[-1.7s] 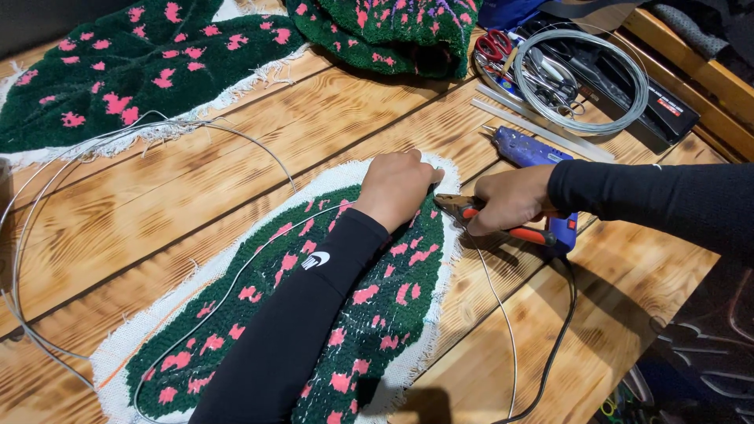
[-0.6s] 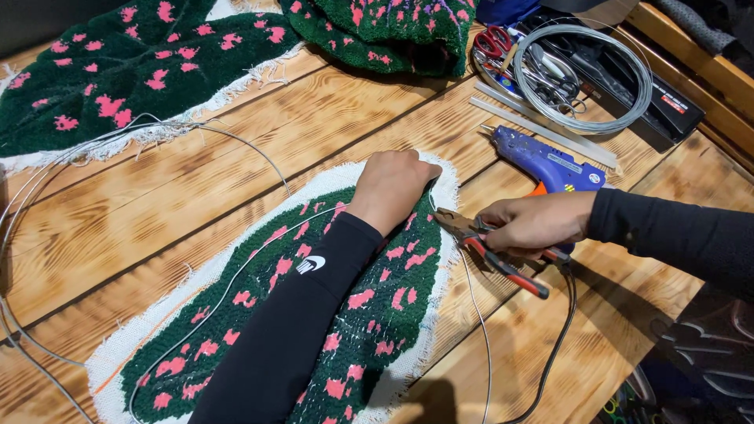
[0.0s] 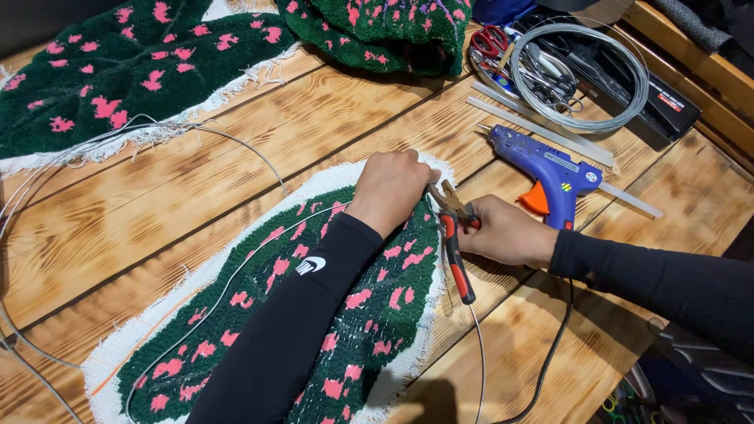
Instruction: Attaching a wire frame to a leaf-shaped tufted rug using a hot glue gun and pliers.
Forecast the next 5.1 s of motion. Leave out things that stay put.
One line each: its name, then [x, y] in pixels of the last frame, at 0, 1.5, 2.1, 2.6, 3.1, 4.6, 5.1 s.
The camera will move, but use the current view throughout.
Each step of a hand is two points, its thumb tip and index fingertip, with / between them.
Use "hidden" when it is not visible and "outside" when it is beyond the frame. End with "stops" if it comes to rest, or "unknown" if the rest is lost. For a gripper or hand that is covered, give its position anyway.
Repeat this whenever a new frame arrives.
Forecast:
red and black handled pliers: [457, 230] [475, 230] [491, 218] [486, 242] [485, 241] [488, 217] [465, 166]
left hand: [422, 179]/[431, 178] [421, 179]/[434, 175] [417, 181]/[433, 177] [420, 181]/[425, 182] [430, 186]/[419, 186] [440, 190]/[421, 194] [427, 189]/[418, 186]
right hand: [447, 244]/[465, 245] [473, 238]/[476, 243] [503, 206]/[499, 187] [474, 259]/[497, 238] [465, 248]/[491, 251] [497, 236]/[488, 188] [451, 186]/[440, 168]

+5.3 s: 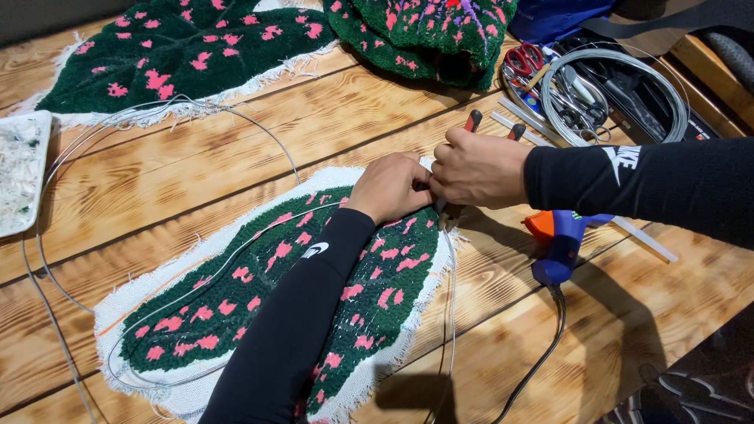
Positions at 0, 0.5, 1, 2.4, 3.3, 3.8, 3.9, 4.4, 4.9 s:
red and black handled pliers: [467, 171] [461, 179] [462, 182] [472, 189] [478, 200] [459, 284] [457, 282] [444, 295] [436, 299]
left hand: [431, 194]/[423, 188] [435, 194]/[426, 191] [433, 191]/[427, 190] [437, 188]/[425, 190] [444, 186]/[429, 188] [436, 182]/[434, 178] stops
right hand: [457, 192]/[455, 179] [477, 186]/[474, 180] [485, 202]/[479, 187] [474, 197]/[477, 189] [480, 211]/[476, 190] [465, 289]/[438, 245] [456, 285]/[433, 251] [447, 296]/[427, 267] [442, 299]/[421, 269]

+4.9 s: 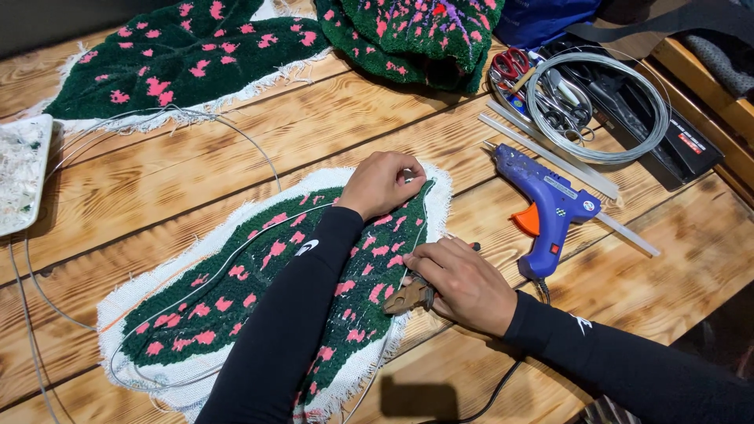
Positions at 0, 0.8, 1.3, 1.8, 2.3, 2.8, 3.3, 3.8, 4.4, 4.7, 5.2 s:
red and black handled pliers: [424, 291] [416, 288] [417, 303] [420, 309] [423, 308] [459, 239] [446, 226] [435, 202] stops
left hand: [420, 181]/[418, 178] [421, 181]/[418, 179] [420, 181]/[419, 179] [416, 217]/[403, 201] [418, 232]/[419, 211] [409, 222]/[416, 210] [405, 224]/[413, 210] [397, 224]/[406, 213] [398, 229]/[389, 228] [399, 230]/[389, 231] [398, 228]/[398, 219]
right hand: [431, 291]/[409, 262] [409, 281]/[404, 259] [428, 300]/[401, 272] [434, 309]/[397, 272] [439, 313]/[400, 268] [467, 246]/[472, 223] [458, 230]/[457, 202] [433, 210]/[428, 193] [424, 212]/[434, 201] stops

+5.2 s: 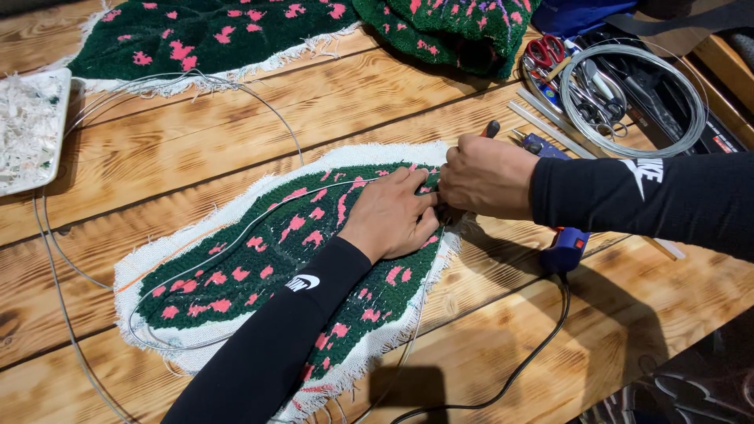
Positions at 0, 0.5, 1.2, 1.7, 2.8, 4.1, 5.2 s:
red and black handled pliers: [469, 186] [472, 188] [471, 194] [476, 197] [473, 195] [510, 182] [483, 165]
long bent metal wire: [309, 192] [307, 192] [307, 192] [307, 190] [309, 190] [311, 189] [299, 231]
left hand: [431, 213]/[429, 204] [430, 213]/[436, 202] [432, 211]/[425, 205] [432, 212]/[439, 198] [433, 209]/[442, 191] [458, 238]/[449, 170] [241, 319]/[194, 270]
right hand: [460, 197]/[466, 187] [468, 198]/[460, 182] [462, 205]/[475, 193] [476, 205]/[473, 191] [475, 204]/[475, 195] [492, 180]/[500, 180] [462, 178]/[472, 177]

